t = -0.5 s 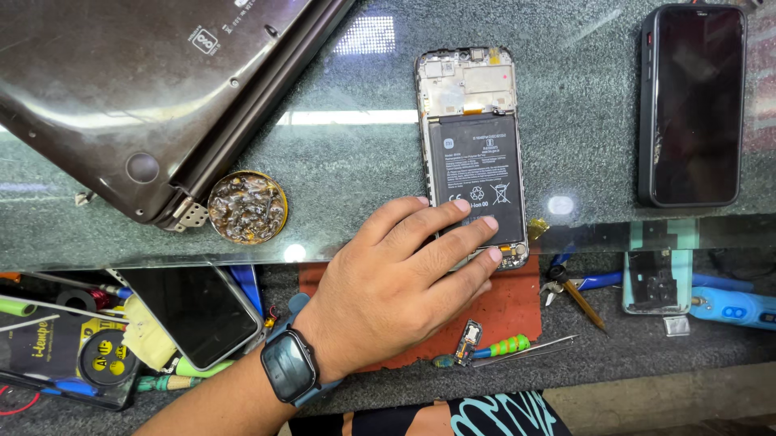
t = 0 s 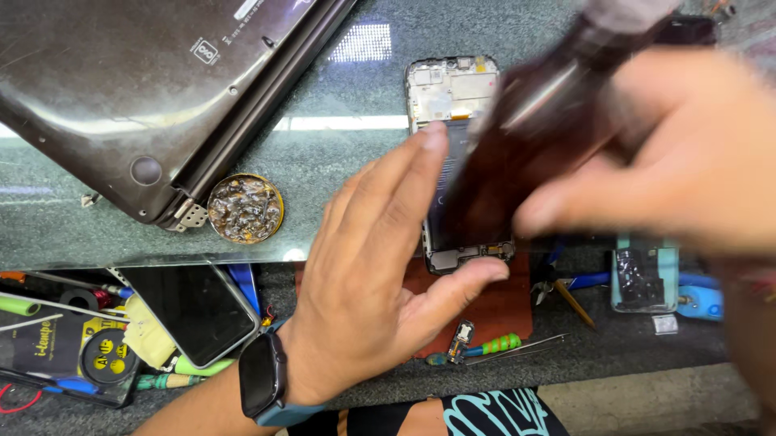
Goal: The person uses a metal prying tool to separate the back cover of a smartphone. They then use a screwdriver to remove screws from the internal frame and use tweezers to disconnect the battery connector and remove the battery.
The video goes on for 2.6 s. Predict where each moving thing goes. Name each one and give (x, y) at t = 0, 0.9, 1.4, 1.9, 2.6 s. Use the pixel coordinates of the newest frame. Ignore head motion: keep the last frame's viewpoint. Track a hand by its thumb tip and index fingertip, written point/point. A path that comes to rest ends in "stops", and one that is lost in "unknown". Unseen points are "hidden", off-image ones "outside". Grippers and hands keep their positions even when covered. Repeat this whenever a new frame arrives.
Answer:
slim metal tweezers: hidden (528, 319) (668, 287) (627, 303) (621, 317)
left hand: (484, 266)/(436, 136) (71, 160)/(69, 152) unknown
right hand: (533, 223)/(513, 164) (517, 303)/(511, 275) (645, 285)/(592, 269) (569, 292)/(592, 287) (544, 301)/(571, 289)

